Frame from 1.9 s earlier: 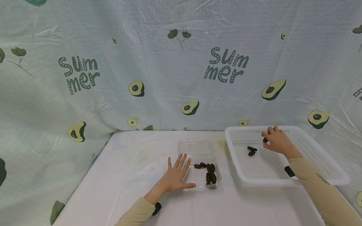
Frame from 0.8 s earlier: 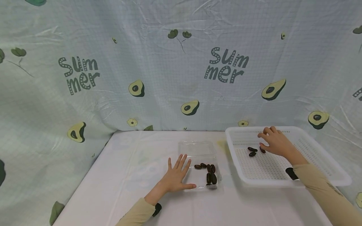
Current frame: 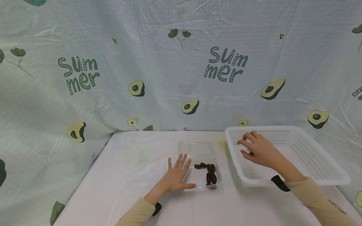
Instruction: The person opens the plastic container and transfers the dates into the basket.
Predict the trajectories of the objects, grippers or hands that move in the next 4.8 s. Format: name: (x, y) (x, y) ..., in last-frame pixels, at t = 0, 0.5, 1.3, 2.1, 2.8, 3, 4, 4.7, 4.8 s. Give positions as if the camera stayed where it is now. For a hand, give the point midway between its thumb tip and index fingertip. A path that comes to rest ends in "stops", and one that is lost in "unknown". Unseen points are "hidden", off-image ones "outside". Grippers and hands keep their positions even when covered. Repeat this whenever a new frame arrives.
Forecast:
small brown date: (197, 166) (197, 166) (197, 166) (197, 167) (197, 167) (201, 166) (235, 156) (266, 134) (267, 133)
right hand: (237, 147) (215, 156) (198, 165) (194, 169) (196, 168) (198, 168) (234, 155) (263, 135) (263, 133)

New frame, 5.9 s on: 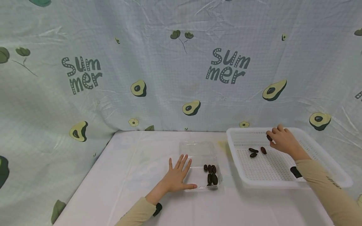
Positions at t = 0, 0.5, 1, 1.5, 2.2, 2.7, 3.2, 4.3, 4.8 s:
small brown date: (269, 137) (262, 156) stops
right hand: (268, 139) (266, 140) (258, 141) (247, 144) (218, 156) (206, 170) (205, 177) stops

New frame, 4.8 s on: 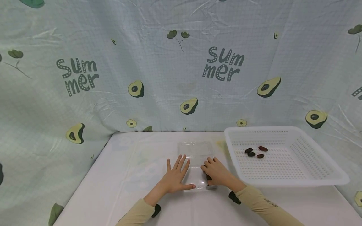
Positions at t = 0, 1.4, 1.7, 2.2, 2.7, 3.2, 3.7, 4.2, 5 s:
dark oblong date: (208, 177) (247, 143) (262, 133) (263, 129) (262, 133) (258, 144) stops
right hand: (204, 177) (240, 144) (255, 134) (259, 130) (257, 133) (257, 134) (256, 135) (246, 132) (212, 150)

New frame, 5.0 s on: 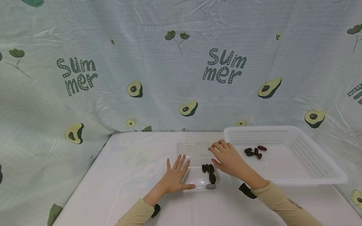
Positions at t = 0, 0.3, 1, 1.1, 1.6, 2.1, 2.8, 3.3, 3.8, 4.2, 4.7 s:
small dark date: (204, 168) (204, 168) (203, 169) (203, 169) (203, 170) (203, 170) (207, 167) (238, 151) (265, 138) (269, 135) (267, 138)
right hand: (208, 155) (201, 162) (201, 169) (201, 169) (201, 171) (200, 171) (207, 166) (233, 152) (260, 140) (265, 136) (264, 138)

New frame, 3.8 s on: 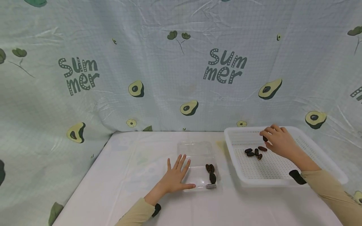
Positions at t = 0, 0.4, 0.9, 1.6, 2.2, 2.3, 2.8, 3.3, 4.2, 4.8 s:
small dark date: (265, 138) (269, 135) (267, 138) (269, 163) stops
right hand: (260, 140) (265, 136) (264, 139) (264, 139) (257, 138) (255, 137) (237, 149) (217, 163) (208, 176) (208, 178)

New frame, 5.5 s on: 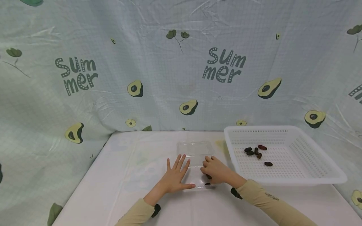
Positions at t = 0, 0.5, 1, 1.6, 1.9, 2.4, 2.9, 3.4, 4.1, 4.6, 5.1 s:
large dark date: (209, 176) (211, 170) (220, 157) (255, 137) (260, 131) (251, 133) (237, 149) stops
right hand: (205, 177) (206, 169) (216, 157) (248, 137) (254, 132) (245, 133) (243, 136) (244, 139) (230, 146) (208, 153) (200, 166)

